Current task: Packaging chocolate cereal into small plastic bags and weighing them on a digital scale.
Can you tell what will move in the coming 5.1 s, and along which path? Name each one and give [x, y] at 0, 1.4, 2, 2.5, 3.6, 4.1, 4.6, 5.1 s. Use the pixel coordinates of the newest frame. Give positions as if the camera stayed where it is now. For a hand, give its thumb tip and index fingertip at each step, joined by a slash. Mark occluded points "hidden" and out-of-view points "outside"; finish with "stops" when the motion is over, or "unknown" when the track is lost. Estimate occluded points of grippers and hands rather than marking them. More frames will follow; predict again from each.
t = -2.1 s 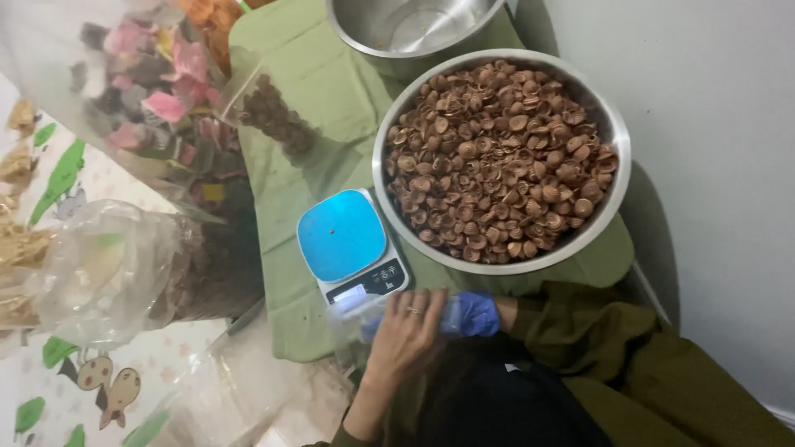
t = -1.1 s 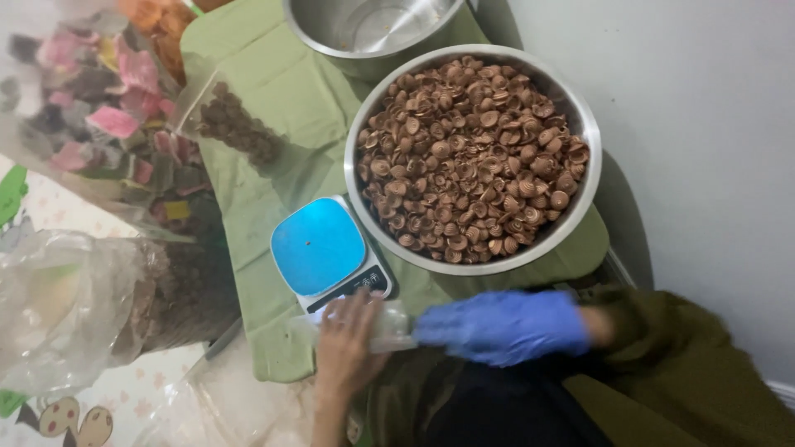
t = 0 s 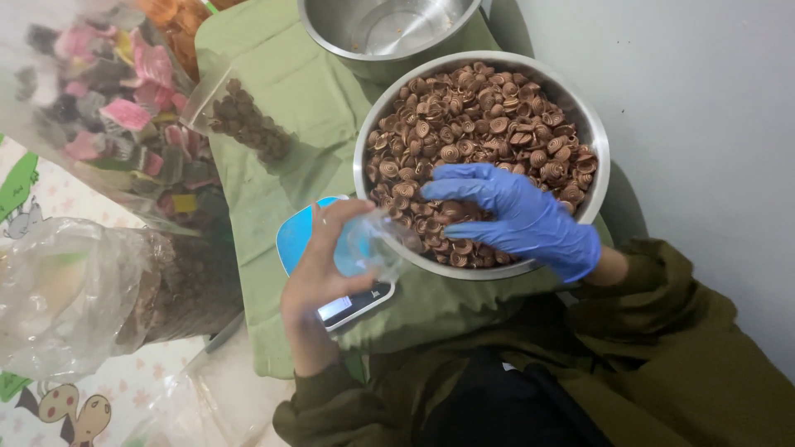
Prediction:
small clear zip plastic bag: [370, 247] [382, 253] stops
left hand: [379, 281]/[374, 209] [392, 286]/[382, 214] [397, 286]/[384, 214] stops
right hand: [445, 234]/[425, 189] [455, 235]/[424, 224] [416, 236]/[395, 226] [411, 257]/[392, 234] [422, 255]/[404, 238] [411, 274]/[377, 261] [472, 189]/[481, 132] [454, 229]/[445, 160]

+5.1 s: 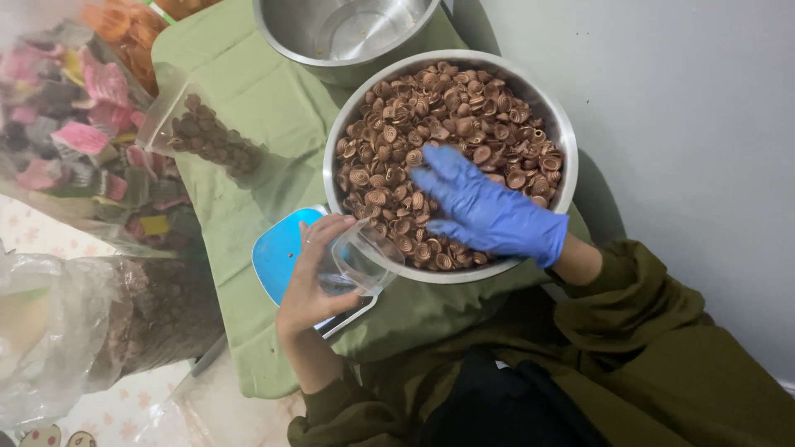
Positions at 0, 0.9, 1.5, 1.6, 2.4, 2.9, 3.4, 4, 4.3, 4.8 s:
right hand: [428, 230]/[413, 162] [447, 205]/[425, 188] [408, 234]/[373, 215] [397, 245]/[361, 228] [415, 262]/[389, 206] [437, 245]/[405, 204] [442, 209]/[424, 198] [390, 257]/[367, 234] [383, 263]/[364, 242] [450, 220]/[422, 179]

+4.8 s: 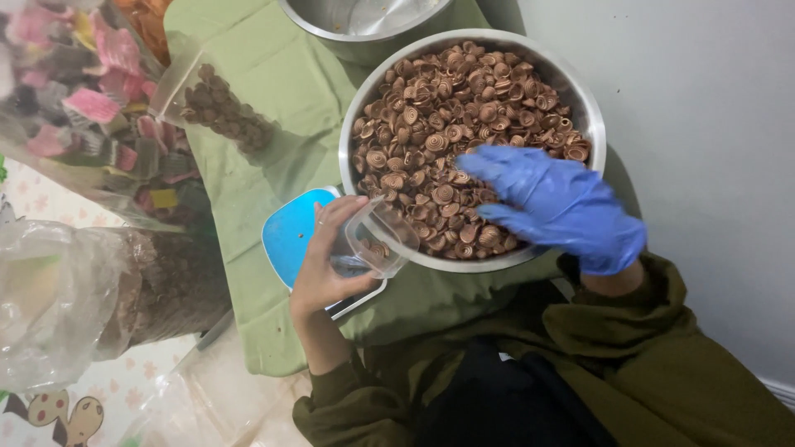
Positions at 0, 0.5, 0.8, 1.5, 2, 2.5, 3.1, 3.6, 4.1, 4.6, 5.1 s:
right hand: [474, 207]/[448, 163] [480, 208]/[467, 168] [482, 198]/[465, 171] [382, 247]/[361, 215] [408, 285]/[372, 243] [461, 235]/[440, 171] [465, 196]/[444, 170] [383, 252]/[371, 211] [403, 244]/[382, 207] [484, 175]/[436, 126] [476, 183]/[441, 152]

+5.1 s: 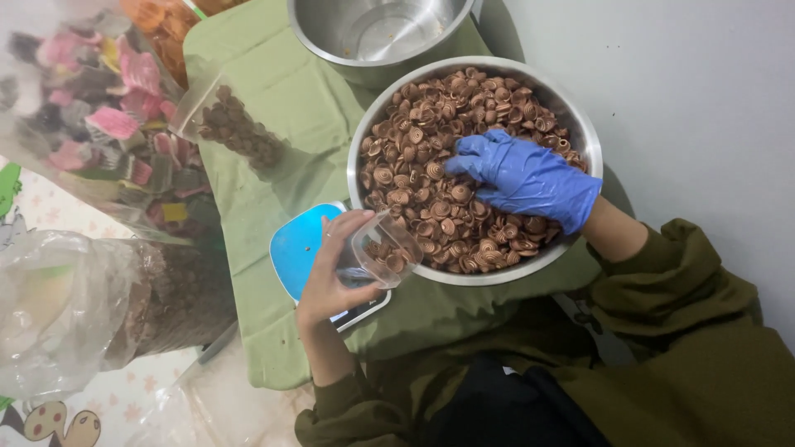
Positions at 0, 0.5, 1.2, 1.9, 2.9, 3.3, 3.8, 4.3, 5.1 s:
small clear zip plastic bag: [383, 251] [380, 251] [377, 253] [298, 254] [307, 337] [297, 375] [295, 390] [312, 313] [320, 302]
left hand: [393, 290]/[372, 218] [390, 292]/[370, 217] [394, 287]/[372, 215] [335, 273]/[277, 219] [241, 385]/[233, 300] [304, 428]/[242, 352] outside/[259, 364] [292, 353]/[268, 285] [273, 318]/[296, 281]
right hand: [477, 197]/[444, 168] [472, 189]/[462, 190] [390, 251]/[379, 220] [463, 211]/[444, 193] [393, 341]/[399, 328] [393, 329]/[388, 334] [386, 342]/[379, 345] [389, 324]/[380, 313] [382, 324]/[376, 312]

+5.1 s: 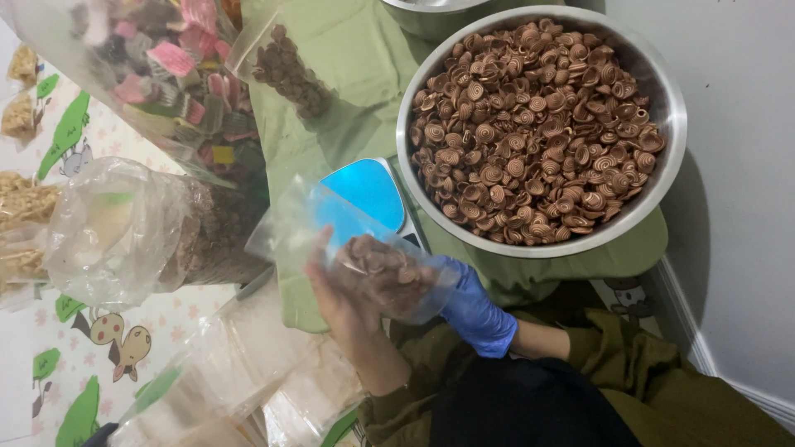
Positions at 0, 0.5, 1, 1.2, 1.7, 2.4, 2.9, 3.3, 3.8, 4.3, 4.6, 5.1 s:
small clear zip plastic bag: [354, 257] [344, 256] [317, 198] [319, 194] [319, 192] [321, 197] [304, 272] [319, 299] [346, 283] [358, 265] [354, 278] [360, 301]
left hand: [309, 266]/[332, 234] [295, 275]/[306, 250] [291, 220]/[293, 204] [295, 209]/[307, 198] [313, 222]/[291, 206] [305, 224]/[288, 209] [301, 284]/[289, 243] [316, 322]/[325, 275] [346, 248]/[350, 231] [394, 295]/[382, 307] [388, 301]/[378, 305] [399, 295]/[370, 291]
right hand: [414, 287]/[409, 273] [414, 272]/[411, 253] [422, 270]/[406, 252] [425, 267]/[412, 255] [429, 266]/[416, 261] [429, 267]/[416, 263] [422, 272]/[410, 269] [397, 299]/[387, 290] [417, 271]/[406, 258] [423, 275]/[402, 258] [413, 279]/[404, 263] [407, 278]/[403, 260]

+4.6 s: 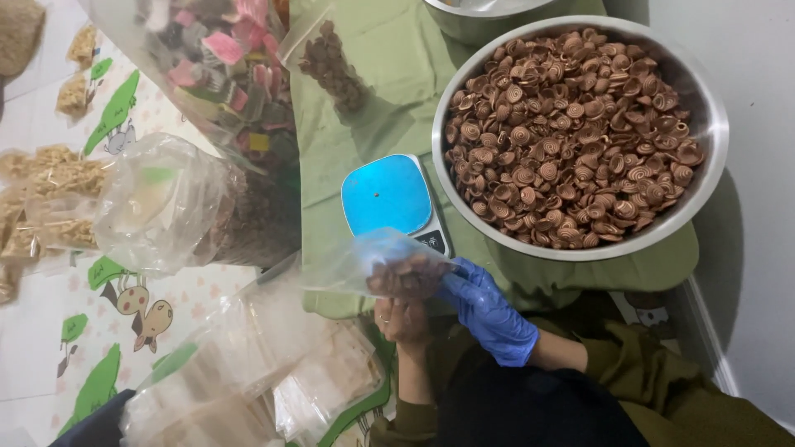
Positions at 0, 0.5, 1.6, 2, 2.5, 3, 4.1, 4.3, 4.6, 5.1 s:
small clear zip plastic bag: [379, 267] [381, 292] [367, 207] [354, 187] [359, 192] [356, 191] [352, 221] [379, 236] [396, 232] [377, 231]
left hand: [409, 294]/[398, 296] [419, 290]/[389, 285] [379, 223]/[313, 183] [364, 206]/[339, 190] [354, 212]/[307, 185] [347, 213]/[301, 191] [331, 218]/[323, 214] [336, 233]/[337, 226] [367, 236]/[320, 224] [403, 307]/[381, 301]
right hand: [438, 271]/[431, 255] [430, 273]/[427, 255] [444, 265]/[437, 261] [446, 265]/[438, 259] [447, 265]/[440, 261] [447, 266]/[440, 262] [444, 264]/[440, 255] [427, 263]/[424, 241] [450, 263]/[452, 248] [443, 284]/[447, 286]

